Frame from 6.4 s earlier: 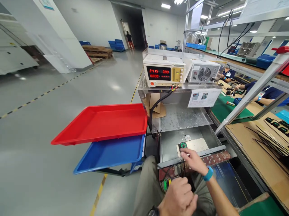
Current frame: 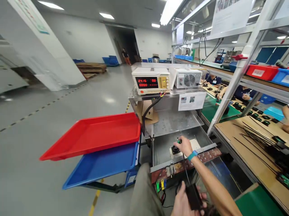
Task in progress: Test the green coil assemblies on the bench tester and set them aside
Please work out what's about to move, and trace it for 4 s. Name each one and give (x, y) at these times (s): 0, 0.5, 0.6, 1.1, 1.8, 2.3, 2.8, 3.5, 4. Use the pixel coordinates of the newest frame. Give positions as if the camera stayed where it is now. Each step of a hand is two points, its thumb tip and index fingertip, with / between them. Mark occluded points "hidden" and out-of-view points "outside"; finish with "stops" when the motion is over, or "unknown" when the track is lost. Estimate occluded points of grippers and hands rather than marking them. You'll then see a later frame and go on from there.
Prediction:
green coil assembly with black cable: (179, 143) (174, 149) (174, 149) (175, 163) (173, 149) (175, 147) stops
right hand: (176, 144)/(179, 142) (173, 148)/(174, 146) (173, 149)/(174, 148) (165, 150)/(168, 155) (169, 175)/(170, 185) (166, 198)/(164, 199) (164, 192)/(166, 199) (164, 184)/(163, 190) (164, 185)/(163, 190)

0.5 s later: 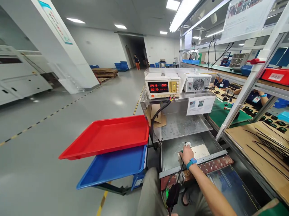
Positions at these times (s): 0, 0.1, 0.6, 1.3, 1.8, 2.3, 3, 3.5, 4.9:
green coil assembly with black cable: (182, 154) (182, 153) (186, 169) (184, 154) stops
right hand: (181, 153)/(183, 151) (182, 153)/(183, 152) (175, 154)/(179, 160) (183, 183)/(182, 193) (180, 207)/(178, 208) (176, 200)/(178, 208) (174, 191)/(173, 198) stops

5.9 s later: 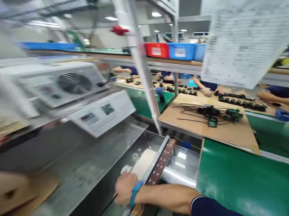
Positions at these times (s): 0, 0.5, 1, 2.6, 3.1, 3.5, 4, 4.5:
green coil assembly with black cable: (116, 194) (215, 127) (226, 127) hidden hidden hidden hidden hidden
green coil assembly with black cable: hidden outside outside (210, 110) (108, 204) (104, 214) (111, 209) (130, 214)
right hand: (107, 194)/(119, 189) (218, 123)/(218, 120) unknown

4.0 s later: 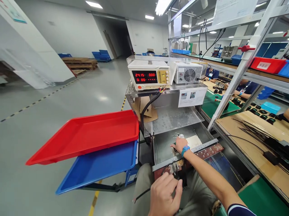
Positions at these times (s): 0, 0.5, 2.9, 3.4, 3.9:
green coil assembly with black cable: (176, 148) (177, 160) (177, 147) stops
left hand: (179, 180)/(178, 192) (209, 190)/(201, 196) (163, 183)/(163, 191) stops
right hand: (171, 145)/(178, 141) (169, 148)/(173, 155) unknown

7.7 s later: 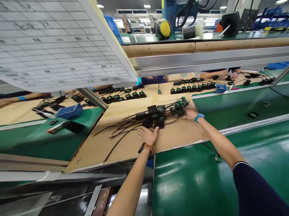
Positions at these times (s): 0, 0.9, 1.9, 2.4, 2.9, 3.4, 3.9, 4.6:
green coil assembly with black cable: (180, 113) (179, 120) hidden hidden hidden hidden hidden hidden
green coil assembly with black cable: (218, 158) (271, 130) hidden hidden hidden hidden hidden hidden
left hand: (157, 128)/(141, 127) (187, 172)/(184, 156) unknown

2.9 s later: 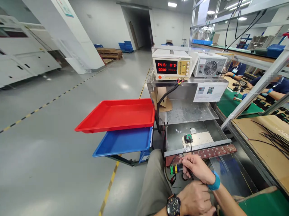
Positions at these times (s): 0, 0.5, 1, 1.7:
left hand: (216, 211)/(204, 208) (168, 176)/(171, 184) (168, 175)/(171, 169) (167, 174)/(173, 171)
right hand: (181, 160)/(180, 167) (178, 172)/(177, 173) (174, 169)/(174, 169) (174, 170)/(173, 167)

